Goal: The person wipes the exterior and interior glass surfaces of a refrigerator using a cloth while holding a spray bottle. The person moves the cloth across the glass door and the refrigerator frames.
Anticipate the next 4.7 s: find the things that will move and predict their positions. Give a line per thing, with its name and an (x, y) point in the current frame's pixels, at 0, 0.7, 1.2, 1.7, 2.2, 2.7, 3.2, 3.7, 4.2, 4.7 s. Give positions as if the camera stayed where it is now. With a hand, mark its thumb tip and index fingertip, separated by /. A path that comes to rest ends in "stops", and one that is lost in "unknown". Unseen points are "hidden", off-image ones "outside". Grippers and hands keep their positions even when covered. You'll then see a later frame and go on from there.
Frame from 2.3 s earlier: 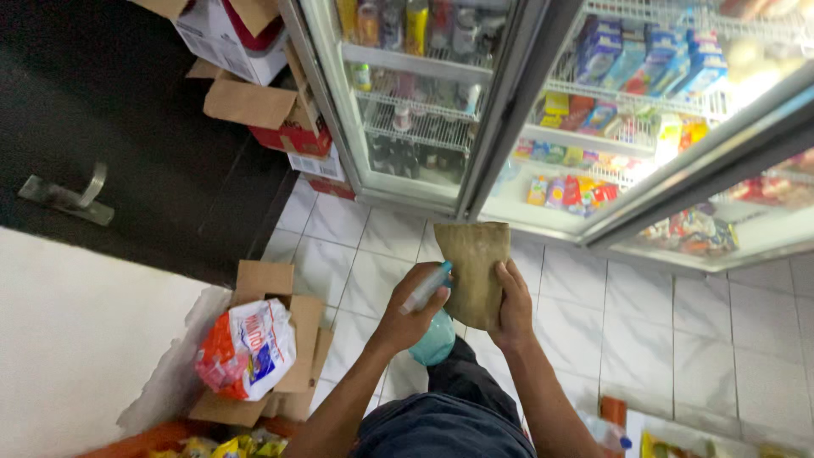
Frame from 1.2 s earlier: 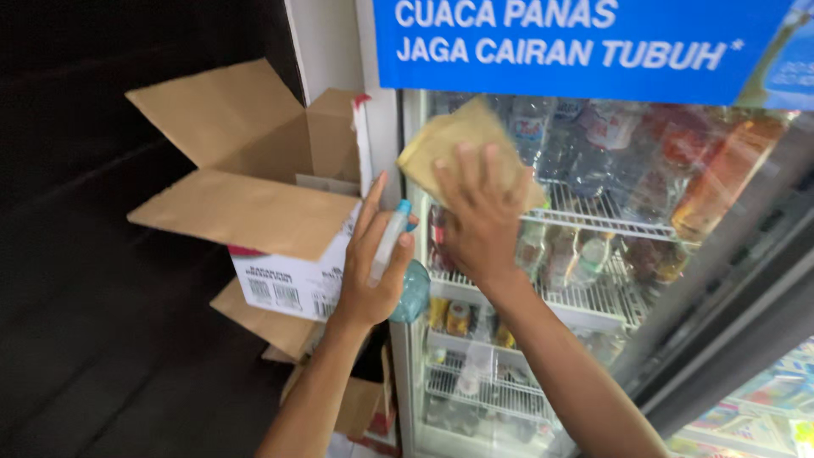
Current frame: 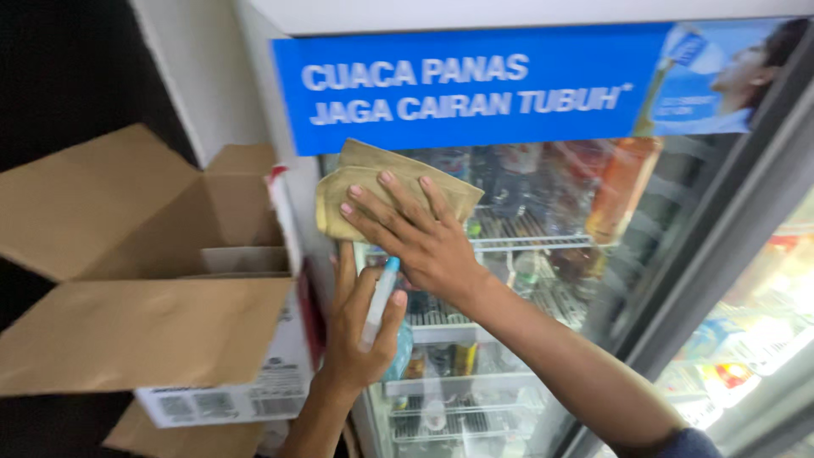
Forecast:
tan cleaning cloth: (394, 193) (711, 169) (688, 180) (492, 177) (363, 210) (361, 191) (354, 190) (489, 211) (708, 214) (655, 217)
blue spray bottle: (390, 331) (611, 331) (621, 336) (463, 340) (348, 359) (311, 372) (359, 346) (493, 356) (632, 372) (622, 356)
left hand: (397, 293)/(392, 268) (641, 294)/(624, 279) (638, 299)/(630, 288) (459, 299)/(459, 278) (339, 312)/(344, 303) (313, 318)/(320, 307) (358, 305)/(360, 298) (505, 322)/(495, 302) (651, 339)/(639, 327) (628, 325)/(616, 311)
right hand: (392, 255)/(348, 210) (694, 205)/(699, 160) (639, 208)/(664, 161) (471, 209)/(454, 166) (363, 252)/(318, 216) (331, 225)/(317, 177) (344, 239)/(311, 193) (482, 268)/(475, 220) (676, 252)/(702, 209) (612, 252)/(630, 212)

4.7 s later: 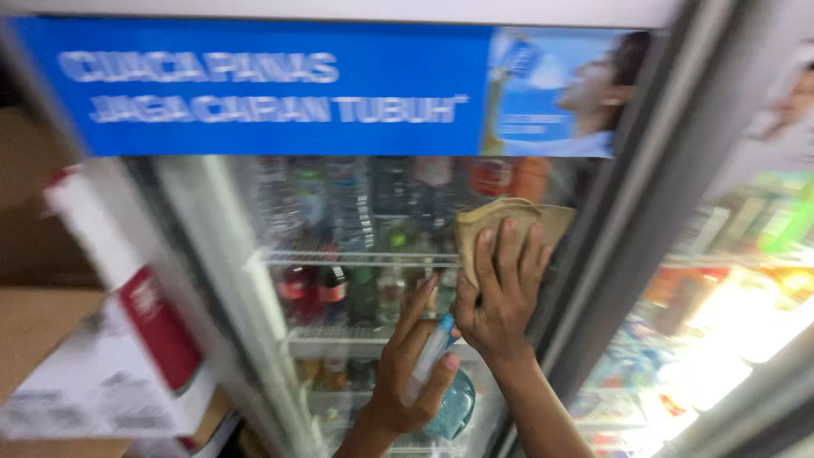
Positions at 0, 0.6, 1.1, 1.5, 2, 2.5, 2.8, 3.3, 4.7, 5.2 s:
tan cleaning cloth: (509, 235) (210, 239) (172, 269) (162, 261) (277, 286) (512, 304) (506, 303) (351, 300) (195, 330) (174, 306)
blue spray bottle: (445, 388) (164, 412) (142, 424) (152, 431) (228, 431) (376, 438) (391, 438) (248, 442) outside outside
left hand: (454, 355)/(456, 336) (137, 385)/(171, 356) (137, 388)/(161, 373) (130, 400)/(176, 359) (240, 412)/(254, 375) (397, 426)/(406, 397) (407, 417)/(411, 391) (226, 427)/(257, 394) (115, 427)/(146, 408) (131, 427)/(171, 404)
right hand: (466, 270)/(483, 228) (176, 283)/(165, 237) (153, 310)/(157, 263) (143, 309)/(118, 265) (262, 327)/(249, 288) (479, 332)/(504, 290) (479, 336)/(498, 297) (304, 328)/(308, 293) (191, 369)/(150, 344) (165, 358)/(135, 318)

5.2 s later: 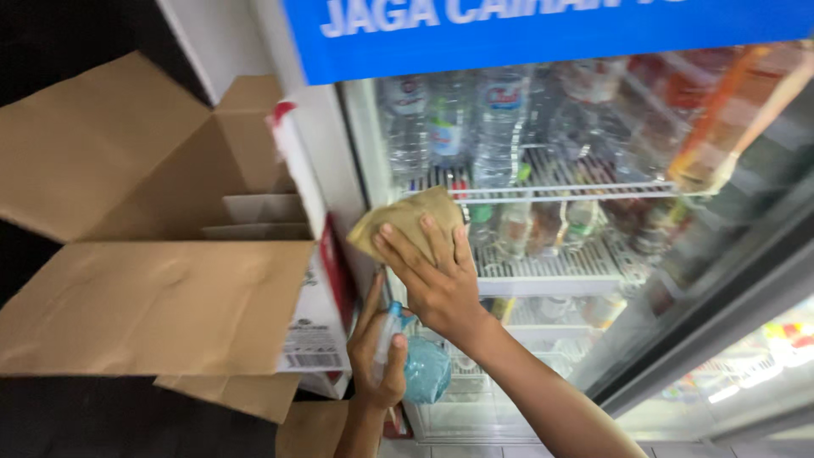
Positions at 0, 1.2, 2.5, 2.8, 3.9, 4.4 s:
tan cleaning cloth: (410, 224) (708, 243) (380, 288) (405, 287) (412, 271) (538, 270)
blue spray bottle: (416, 359) (595, 366) (366, 391) (362, 396) (406, 390) (503, 381)
left hand: (399, 332)/(405, 314) (607, 339)/(607, 332) (353, 363)/(364, 341) (353, 357)/(365, 345) (385, 362)/(395, 345) (507, 361)/(508, 345)
right hand: (404, 273)/(380, 236) (676, 273)/(695, 243) (381, 317)/(353, 296) (400, 324)/(380, 301) (390, 301)/(376, 272) (515, 302)/(516, 273)

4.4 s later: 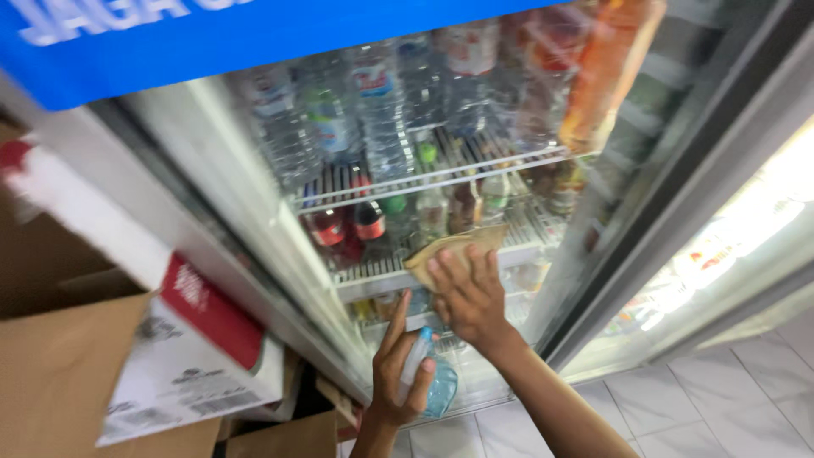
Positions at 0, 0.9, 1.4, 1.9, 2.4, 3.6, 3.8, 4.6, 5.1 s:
tan cleaning cloth: (455, 254) (592, 195) (606, 243) (520, 224) (324, 272) (332, 303) (370, 297) (552, 282) (576, 237)
blue spray bottle: (430, 378) (526, 351) (540, 347) (467, 356) (328, 400) (324, 424) (362, 413) (459, 393) (509, 383)
left hand: (429, 358)/(433, 338) (534, 327)/(532, 318) (543, 326)/(545, 319) (468, 340)/(466, 315) (304, 379)/(302, 337) (311, 408)/(329, 377) (359, 396)/(369, 370) (471, 372)/(473, 356) (521, 361)/(522, 344)
right hand: (439, 290)/(433, 262) (565, 228)/(585, 190) (587, 269)/(609, 236) (479, 262)/(498, 223) (308, 310)/(289, 279) (324, 338)/(302, 316) (367, 336)/(350, 307) (547, 312)/(547, 284) (559, 265)/(567, 239)

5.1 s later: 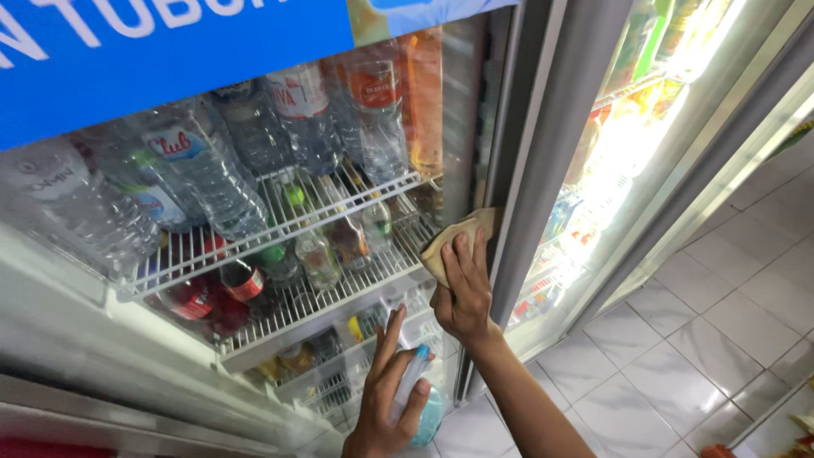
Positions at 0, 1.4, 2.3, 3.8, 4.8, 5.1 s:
tan cleaning cloth: (455, 242) (310, 352) (170, 406) (413, 307) (459, 287) (447, 312)
blue spray bottle: (420, 399) outside outside outside (384, 431) (386, 431)
left hand: (425, 376)/(428, 356) outside/(299, 446) outside outside/(322, 429) (376, 415)/(387, 391) (379, 409)/(389, 387)
right hand: (448, 271)/(446, 247) (305, 380)/(284, 362) (182, 433)/(126, 435) (403, 341)/(398, 315) (448, 312)/(452, 286) (446, 338)/(440, 311)

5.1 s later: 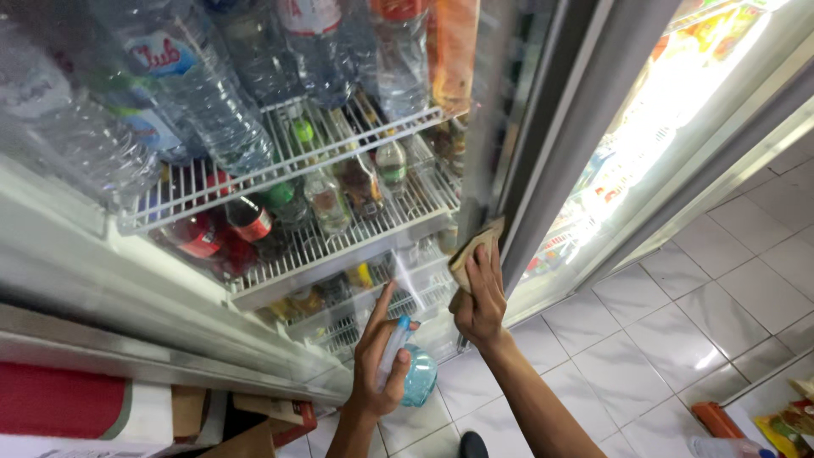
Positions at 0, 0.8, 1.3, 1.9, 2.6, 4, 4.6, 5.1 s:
tan cleaning cloth: (474, 252) (465, 237) (431, 273) (280, 373) (326, 347) (382, 309) (408, 304) (291, 357)
blue spray bottle: (410, 365) (423, 361) (398, 379) outside (314, 445) (370, 386) (376, 408) (290, 457)
left hand: (404, 344)/(412, 324) (417, 341)/(425, 324) (389, 366)/(395, 342) (262, 443)/(279, 412) (288, 438)/(281, 397) (350, 376)/(351, 353) (355, 396)/(356, 371) outside/(250, 417)
right hand: (471, 278)/(467, 251) (460, 269)/(459, 248) (418, 301)/(417, 280) (305, 387)/(266, 390) (341, 361)/(310, 359) (378, 332)/(366, 317) (398, 330)/(393, 310) (304, 378)/(270, 376)

